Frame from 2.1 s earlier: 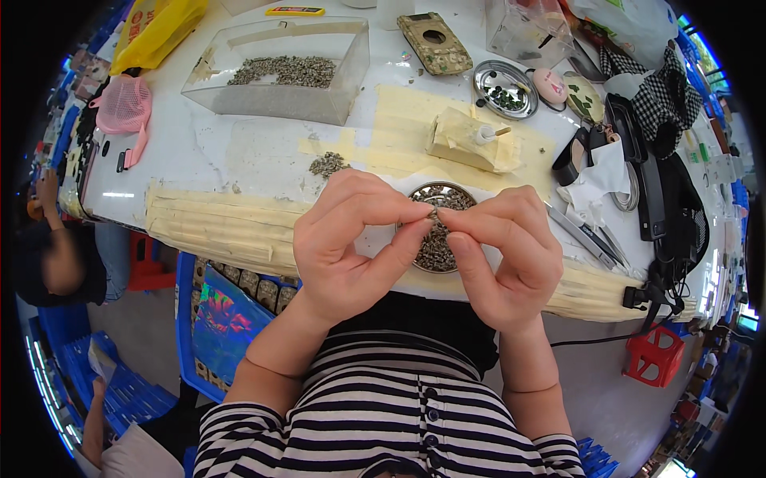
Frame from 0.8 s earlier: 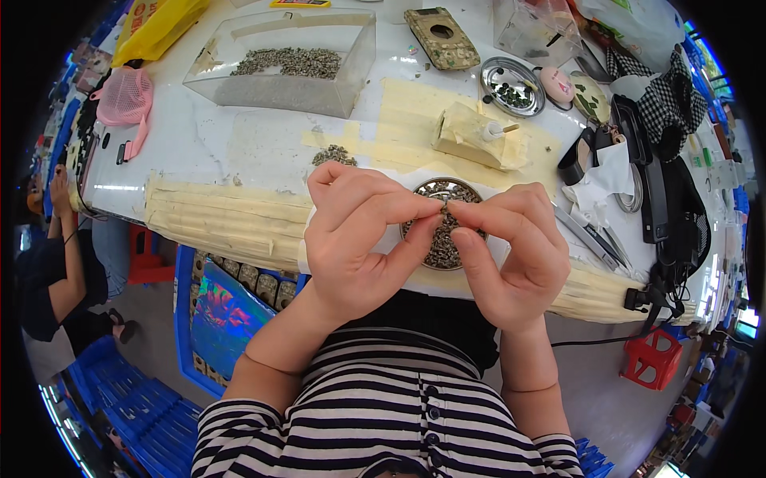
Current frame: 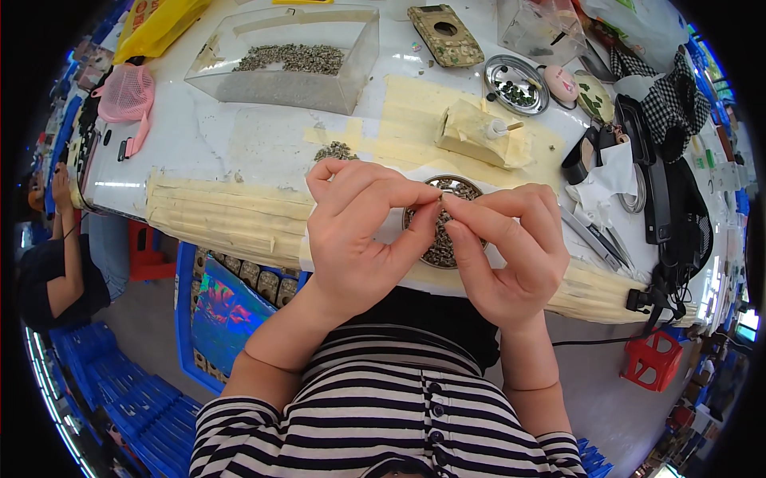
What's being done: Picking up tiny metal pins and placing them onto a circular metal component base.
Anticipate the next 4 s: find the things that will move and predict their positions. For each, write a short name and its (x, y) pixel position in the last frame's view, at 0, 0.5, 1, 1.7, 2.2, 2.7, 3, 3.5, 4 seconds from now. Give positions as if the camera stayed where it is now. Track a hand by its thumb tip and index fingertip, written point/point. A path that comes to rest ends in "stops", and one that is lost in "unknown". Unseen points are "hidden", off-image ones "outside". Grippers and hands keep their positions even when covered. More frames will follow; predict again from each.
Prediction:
tiny metal pin component: (440, 198) (446, 204) (444, 200) (444, 197) (455, 210) (452, 212) (454, 222) (454, 219) (441, 219)
left hand: (428, 206)/(431, 200) (430, 209)/(434, 203) (430, 209)/(432, 203) (426, 208)/(428, 202) (437, 218)/(440, 209) (433, 220)/(443, 211) (431, 228)/(439, 222) (432, 227)/(441, 219) (422, 223)/(432, 216)
right hand: (449, 220)/(453, 202) (447, 218)/(452, 199) (450, 220)/(456, 201) (453, 215)/(460, 198) (458, 213)/(473, 211) (454, 216)/(465, 211) (457, 221)/(460, 220) (458, 218)/(466, 216) (630, 341)/(605, 338)

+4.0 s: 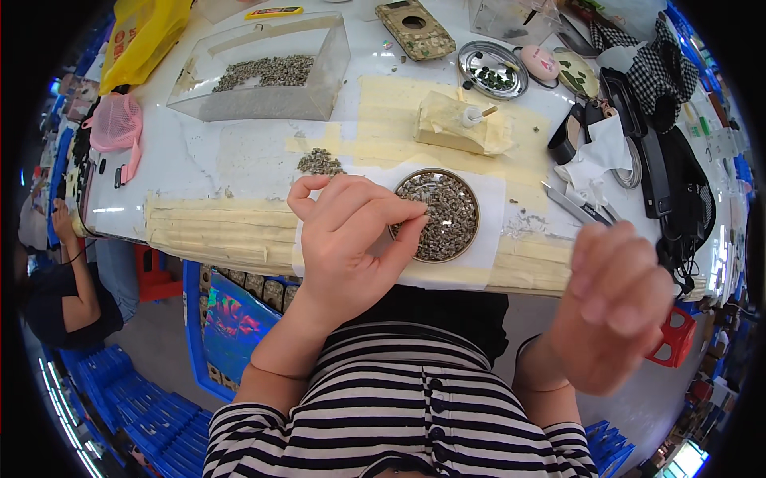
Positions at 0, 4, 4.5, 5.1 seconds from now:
left hand: (410, 219)/(417, 211) (318, 239)/(306, 223) (332, 195)/(331, 182) (342, 194)/(340, 184)
right hand: (626, 324)/(599, 322) outside unknown

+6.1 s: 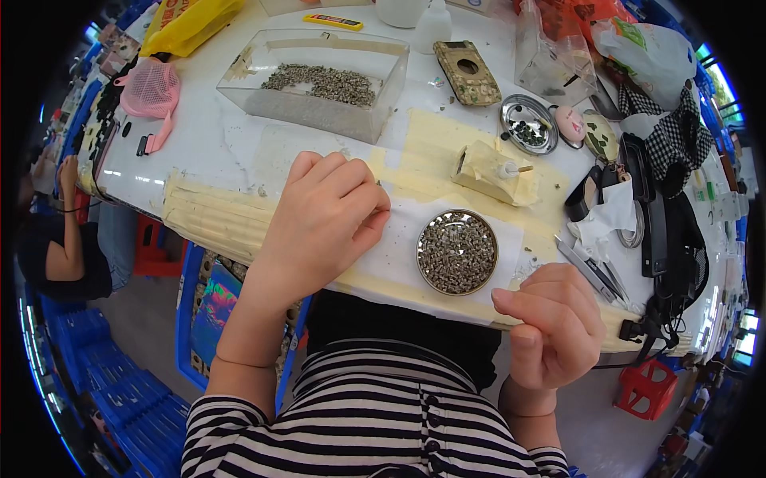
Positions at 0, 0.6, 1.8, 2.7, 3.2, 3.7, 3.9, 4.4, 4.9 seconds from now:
tiny metal pin component: hidden (458, 236) (468, 258) (475, 250) (476, 242) (472, 242) (475, 242) stops
left hand: (375, 218)/(377, 207) (438, 243)/(449, 229) (447, 271)/(459, 249) (452, 255)/(469, 240) (451, 250)/(463, 237) (448, 246)/(464, 233) (449, 248)/(465, 233) (456, 255)/(466, 241) (454, 253)/(467, 238)
right hand: (485, 326)/(497, 292) (459, 274)/(470, 264) (467, 261)/(479, 250) (471, 259)/(471, 247) (484, 252)/(491, 245) (472, 256)/(485, 244) (469, 247)/(482, 240) (480, 245)/(479, 244) (481, 248)/(479, 245)

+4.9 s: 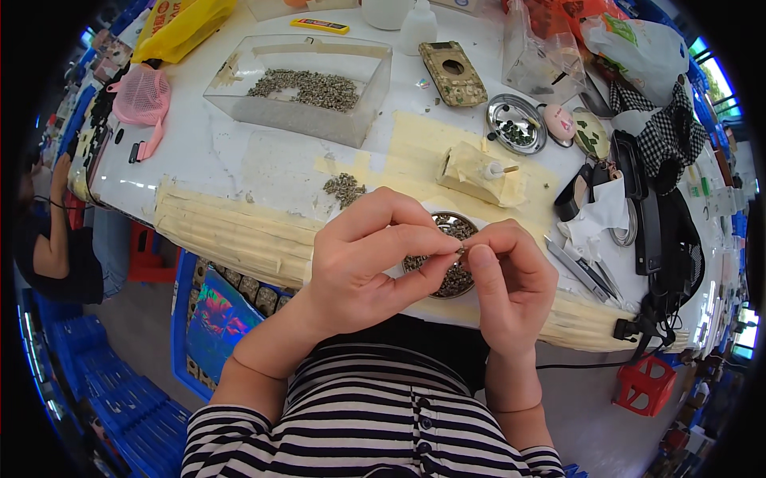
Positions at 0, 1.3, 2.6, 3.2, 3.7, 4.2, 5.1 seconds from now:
tiny metal pin component: (462, 250) (465, 255) (462, 251) (465, 255) (475, 257) (465, 244) (480, 265)
left hand: (440, 255)/(451, 241) (441, 259)/(454, 245) (437, 255)/(452, 242) (440, 260)/(456, 250) (448, 263)/(463, 250) (444, 255)/(459, 242) (464, 274)/(473, 254)
right hand: (467, 250)/(465, 247) (467, 252)/(468, 252) (466, 250)/(471, 248) (464, 249)/(470, 252) (475, 247)/(472, 255) (467, 242)/(470, 245) (481, 256)/(477, 261)

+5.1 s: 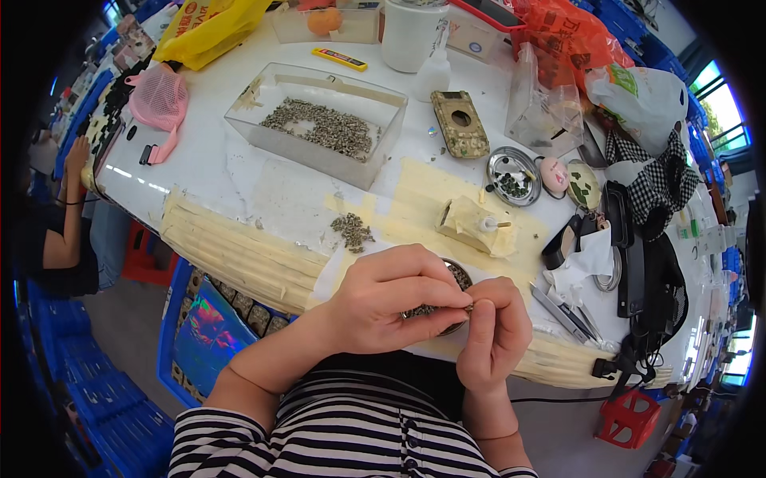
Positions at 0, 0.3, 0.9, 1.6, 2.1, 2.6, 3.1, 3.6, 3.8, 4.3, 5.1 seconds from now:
tiny metal pin component: (469, 307) (468, 305) (469, 302) (468, 306) (471, 310) (467, 307) (459, 295) (455, 292) (457, 293) (456, 285) (453, 284)
left hand: (454, 314)/(463, 298) (455, 313)/(464, 297) (454, 309)/(460, 295) (456, 314)/(463, 297) (450, 317)/(462, 306) (454, 314)/(456, 304) (438, 296)/(446, 290) (432, 290)/(442, 287) (438, 296)/(448, 288) (433, 287)/(443, 278) (433, 284)/(444, 273)
right hand: (470, 299)/(466, 303) (470, 298)/(465, 301) (475, 294)/(469, 296) (465, 301)/(464, 298) (459, 306)/(469, 306) (457, 303)/(465, 302) (458, 304)/(467, 295) (460, 292)/(458, 281) (460, 292)/(455, 287) (462, 300)/(467, 285) (444, 301)/(455, 287)

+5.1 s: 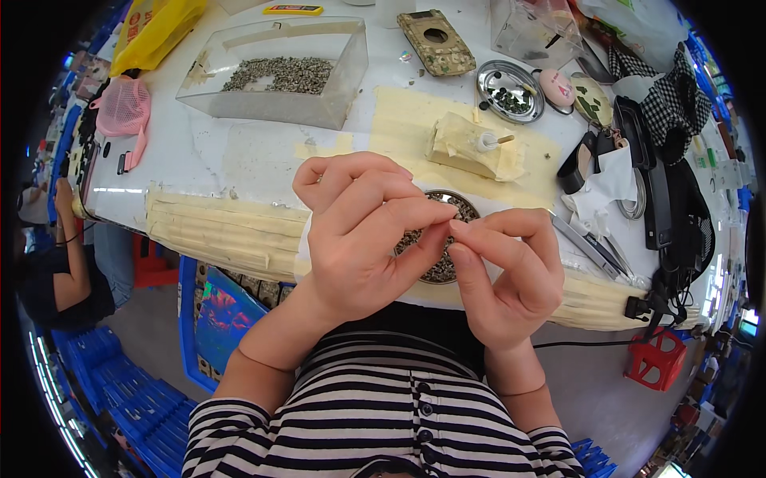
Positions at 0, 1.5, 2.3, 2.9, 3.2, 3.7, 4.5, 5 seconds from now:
tiny metal pin component: (454, 221) (462, 228) (464, 234) hidden hidden hidden hidden hidden
left hand: (431, 224)/(440, 208) (437, 231)/(448, 219) (439, 237)/(450, 225) (408, 240)/(420, 225) (301, 188)/(296, 174) (300, 179)/(305, 163) (297, 183)/(300, 167) (309, 183)/(308, 173)
right hand: (447, 243)/(455, 224) (454, 235)/(463, 221) (454, 240)/(461, 229) (466, 263)/(471, 254) (491, 258)/(490, 251) (505, 252)/(494, 248) (494, 250)/(487, 248) (489, 250)/(484, 247)

